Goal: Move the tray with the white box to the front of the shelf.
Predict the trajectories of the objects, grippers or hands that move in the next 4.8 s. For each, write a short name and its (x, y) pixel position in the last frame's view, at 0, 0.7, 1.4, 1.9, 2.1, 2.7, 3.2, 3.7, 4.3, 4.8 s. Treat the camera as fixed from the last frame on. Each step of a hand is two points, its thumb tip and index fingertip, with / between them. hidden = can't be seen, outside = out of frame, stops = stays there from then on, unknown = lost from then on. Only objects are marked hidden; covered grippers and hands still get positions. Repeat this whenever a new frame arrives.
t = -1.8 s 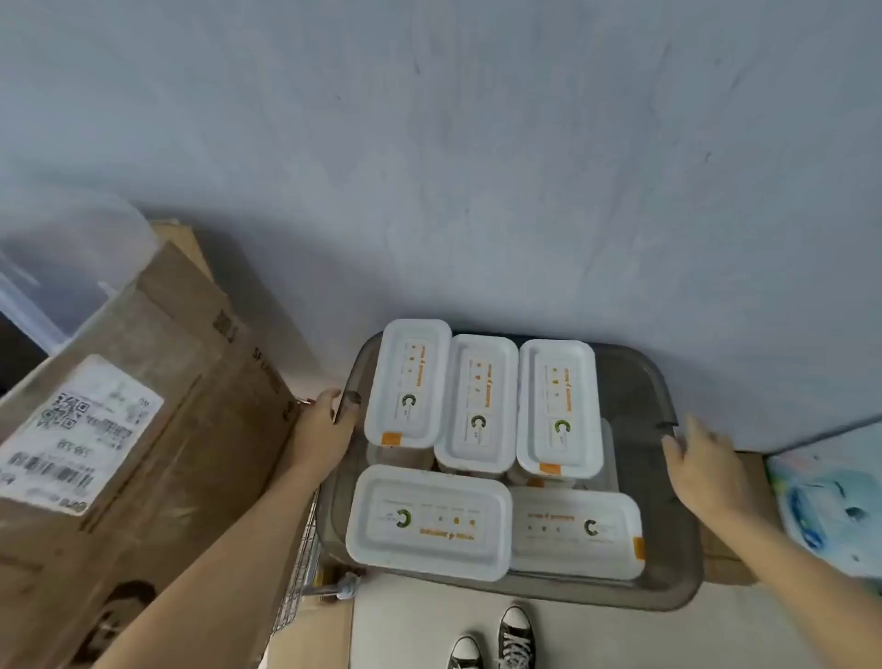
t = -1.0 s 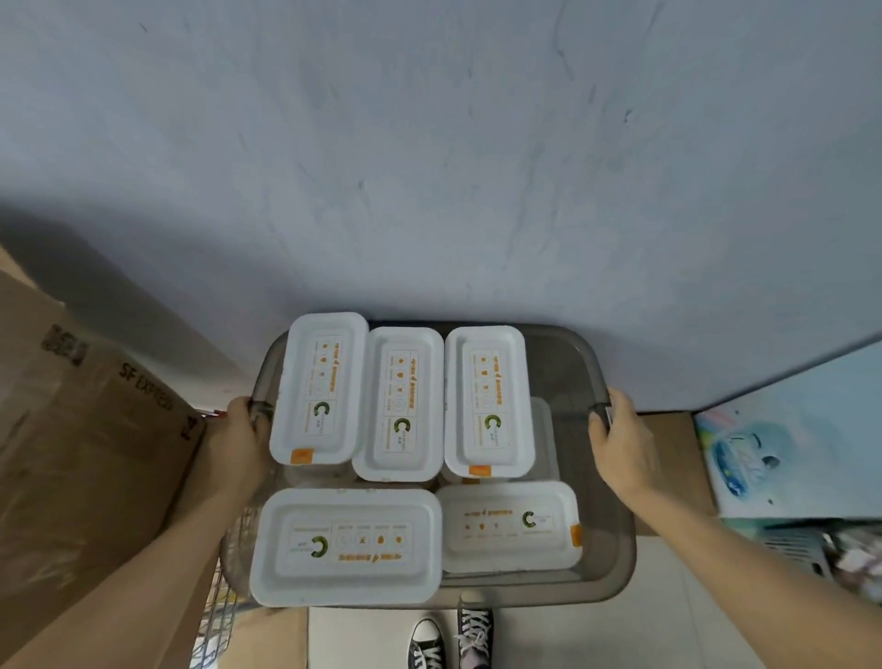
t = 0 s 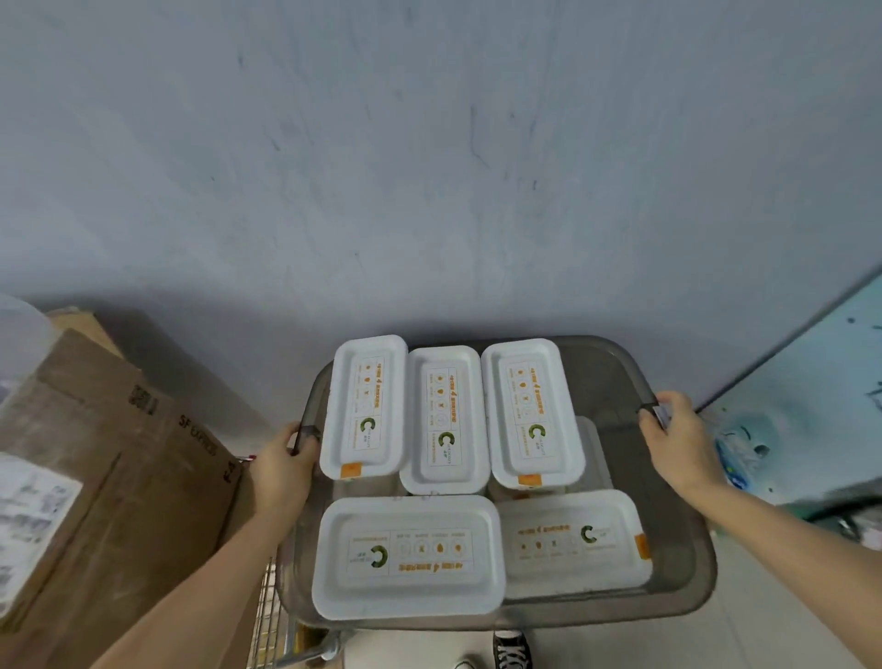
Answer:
translucent gray plastic tray: (493, 483) (690, 661) outside hidden hidden hidden hidden hidden hidden hidden
white lidded box with orange label: (365, 408) (547, 455) outside outside hidden hidden hidden hidden hidden hidden
white lidded box with orange label: (532, 415) (793, 584) outside hidden hidden hidden hidden hidden hidden hidden
white lidded box with orange label: (444, 419) (650, 520) outside hidden hidden hidden hidden hidden hidden hidden
white lidded box with orange label: (409, 557) outside outside outside outside hidden hidden hidden hidden hidden
white lidded box with orange label: (572, 543) outside outside hidden hidden hidden hidden hidden hidden hidden
left hand: (308, 432)/(317, 433) (460, 447)/(466, 434) outside outside outside unknown
right hand: (644, 411)/(656, 401) outside unknown

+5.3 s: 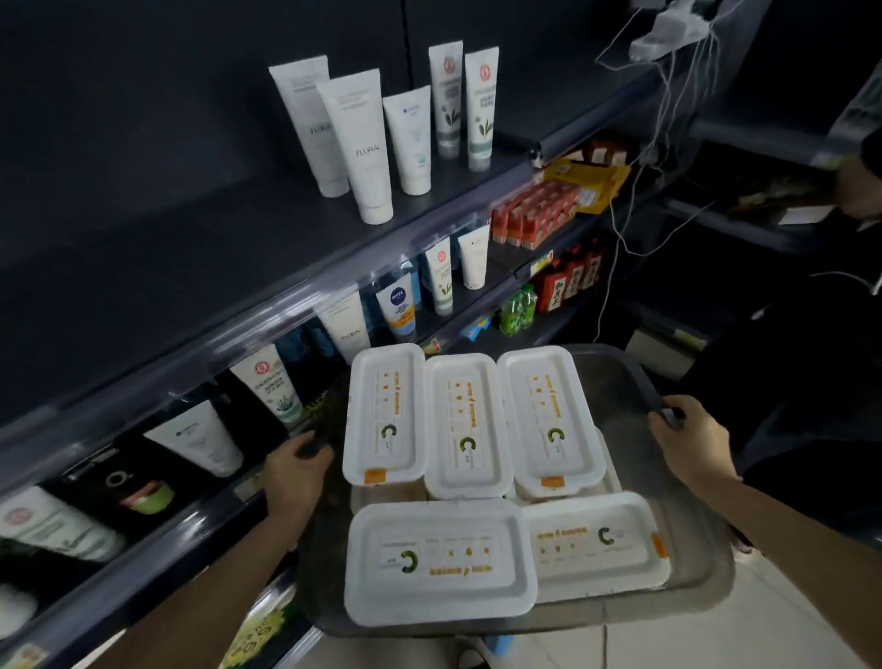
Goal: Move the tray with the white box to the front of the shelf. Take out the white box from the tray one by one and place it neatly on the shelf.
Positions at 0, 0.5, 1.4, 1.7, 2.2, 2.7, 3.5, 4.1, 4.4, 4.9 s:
translucent gray plastic tray: (510, 491) (520, 434) (520, 420) (525, 427) stops
white lidded box with orange label: (386, 417) (401, 404) (412, 403) (409, 405) (413, 397) (412, 398) (410, 388) (393, 318) (313, 270) (27, 237)
white lidded box with orange label: (550, 421) (547, 393) (552, 381) (549, 384) (550, 380) (548, 385) (548, 382) (547, 290) (464, 235) (207, 189)
white lidded box with orange label: (466, 425) (475, 406) (482, 399) stops
white lidded box with orange label: (440, 561) (462, 519) (488, 510) (489, 515) (487, 491) stops
white lidded box with orange label: (593, 546) (591, 489) (600, 468) (601, 474) (605, 480) (605, 480) (605, 480) (605, 480) hidden hidden
left hand: (329, 448)/(307, 433) (353, 431)/(333, 420) (362, 436)/(344, 428) (364, 436)/(346, 431) (375, 399)/(351, 385) (396, 412)/(381, 425) (385, 383)/(376, 404) (355, 305)/(347, 338) (258, 249)/(255, 282) outside
right hand: (654, 412)/(667, 399) (635, 385)/(645, 374) (630, 369)/(638, 358) (631, 373)/(641, 362) (581, 347)/(590, 322) (583, 395)/(590, 399) (577, 374)/(584, 384) (581, 282)/(588, 297) (502, 218)/(514, 240) (249, 162)/(253, 178)

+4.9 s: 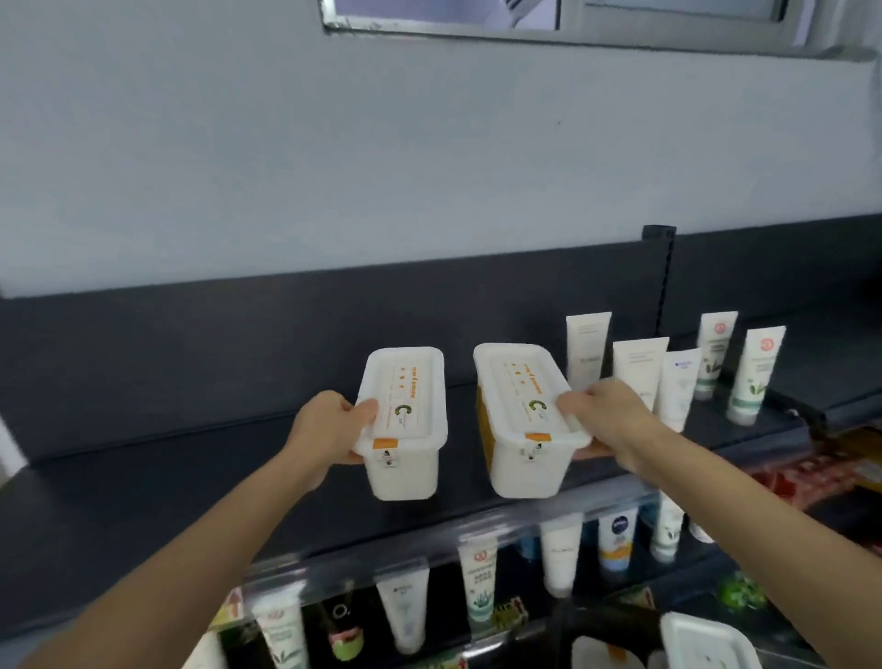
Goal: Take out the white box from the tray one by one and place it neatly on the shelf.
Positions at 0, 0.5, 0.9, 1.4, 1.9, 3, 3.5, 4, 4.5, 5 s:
white lidded box with orange label: (402, 419) (358, 413) (368, 404) (383, 386) (382, 377) (384, 359) stops
white lidded box with orange label: (526, 418) (463, 402) (468, 401) (481, 403) (460, 432) (400, 411) stops
white lidded box with orange label: (708, 644) (708, 644) (708, 644) (708, 644) (708, 644) (708, 644) (708, 644) (708, 644) outside outside
left hand: (371, 404)/(366, 424) (333, 387)/(326, 405) (369, 402)/(352, 394) (356, 386)/(372, 365) (351, 384)/(353, 358) (357, 379)/(347, 366) (531, 463)/(517, 432) (693, 668)/outside outside (624, 646)/(614, 658)
right hand: (558, 402)/(556, 413) (484, 384)/(483, 391) (486, 383)/(487, 389) (502, 383)/(502, 392) (472, 389)/(469, 397) (451, 361)/(467, 382) (593, 442)/(611, 435) outside outside outside

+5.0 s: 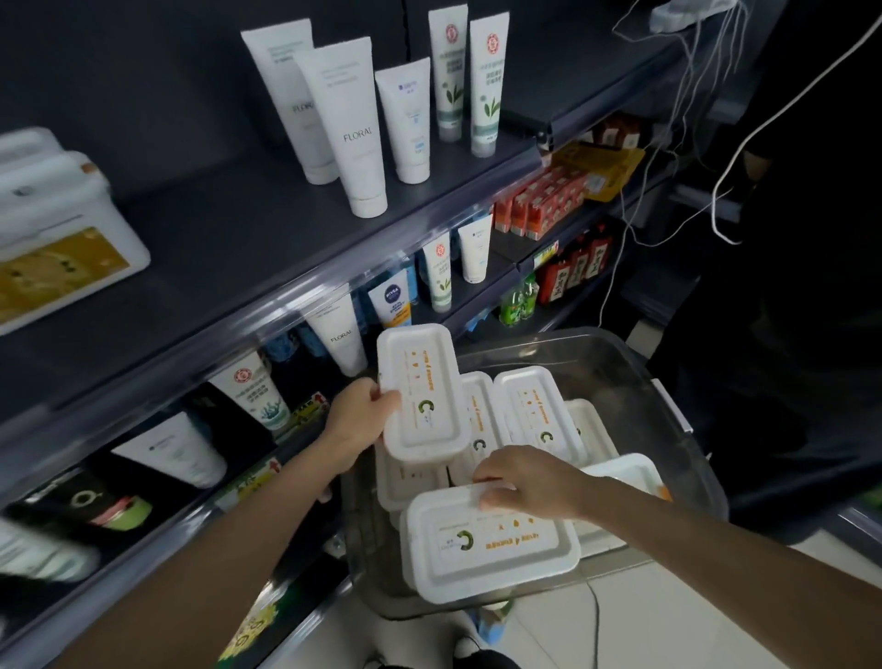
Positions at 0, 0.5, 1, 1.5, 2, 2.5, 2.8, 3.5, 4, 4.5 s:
white lidded box with orange label: (422, 396) (348, 433) (281, 449) (196, 466) outside outside outside outside outside outside
white lidded box with orange label: (491, 541) (486, 539) (497, 441) (422, 303) outside outside outside outside outside outside
left hand: (393, 392)/(385, 405) (317, 432)/(316, 445) (242, 429)/(241, 451) (168, 425)/(177, 452) outside outside outside outside outside outside
right hand: (475, 498)/(489, 496) (478, 489)/(497, 488) (503, 385)/(528, 402) (443, 222)/(484, 261) (21, 194)/(101, 239) outside outside outside outside outside

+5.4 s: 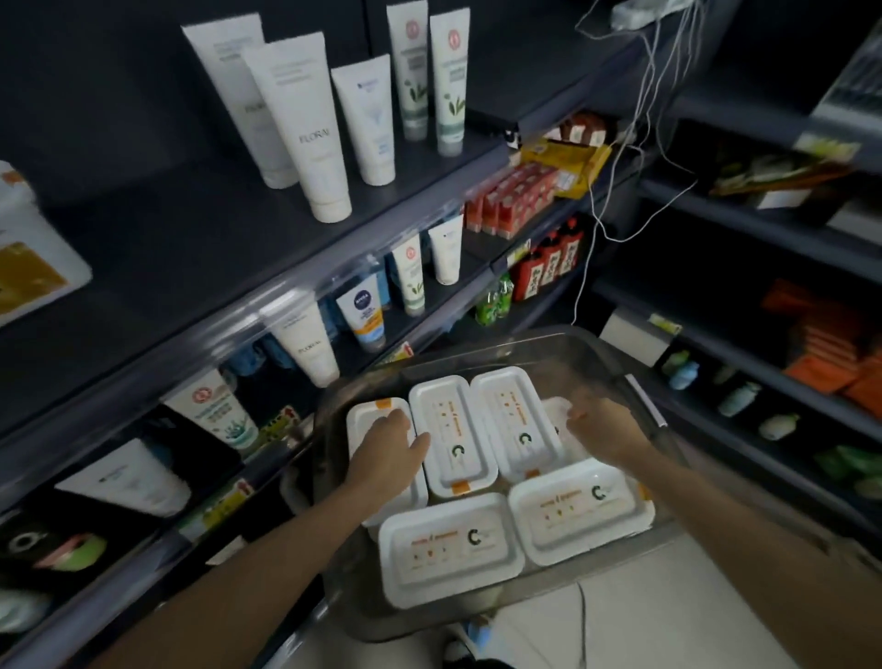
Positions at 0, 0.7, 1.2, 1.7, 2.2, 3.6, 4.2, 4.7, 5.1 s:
white lidded box with orange label: (580, 510) (591, 503) (610, 482) (562, 422) (518, 349) (100, 221) (122, 225) stops
white lidded box with orange label: (451, 548) (458, 545) (455, 547) (451, 545) (390, 451) outside outside stops
left hand: (425, 427)/(411, 432) (446, 492)/(429, 503) (441, 512)/(429, 515) (435, 514)/(422, 508) (364, 425)/(328, 433) outside outside (361, 399)/(344, 381) (402, 450)/(378, 444)
right hand: (579, 417)/(575, 424) (594, 460)/(592, 464) (616, 444)/(621, 449) (591, 400)/(600, 407) (554, 323)/(575, 340) (151, 184)/(147, 186) (125, 169)/(173, 139) (456, 357)/(464, 342) (539, 423)/(549, 417)

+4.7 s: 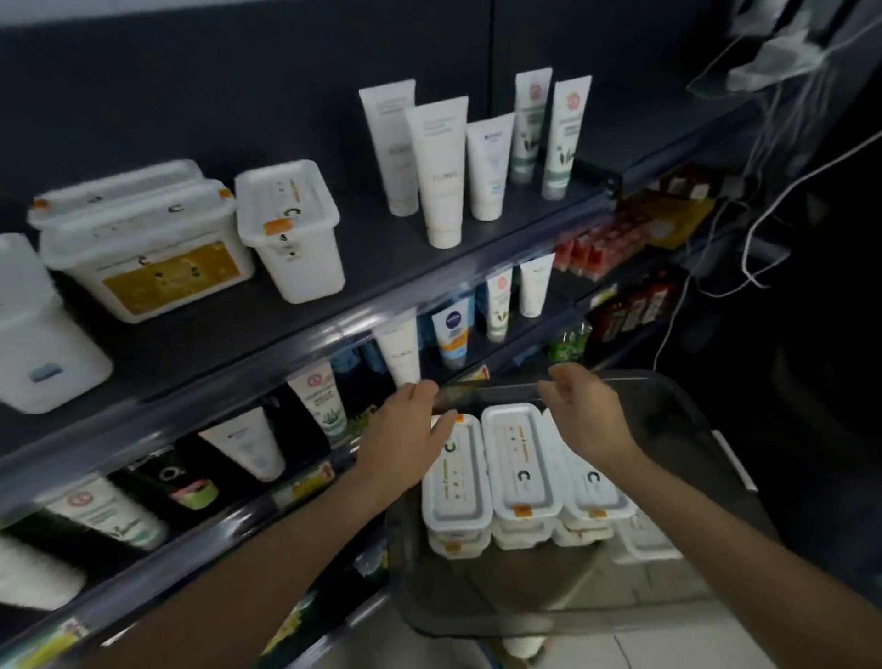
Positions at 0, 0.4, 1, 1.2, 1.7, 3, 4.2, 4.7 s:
white lidded box with orange label: (456, 476) (456, 476) (456, 475) (458, 478) (466, 462) (135, 184) outside outside
white lidded box with orange label: (590, 472) (590, 472) (591, 459) (593, 458) (612, 430) (270, 121) (82, 136) outside
left hand: (453, 405)/(437, 387) (475, 463)/(452, 454) (437, 490)/(434, 493) (437, 493)/(428, 491) (445, 460)/(435, 468) (42, 152)/(59, 174) outside (94, 139)/(46, 86)
right hand: (543, 381)/(551, 369) (614, 464)/(624, 461) (617, 468)/(621, 484) (620, 467)/(624, 482) (639, 432)/(647, 450) (369, 93)/(374, 136) (136, 86)/(158, 112) (203, 67)/(247, 64)

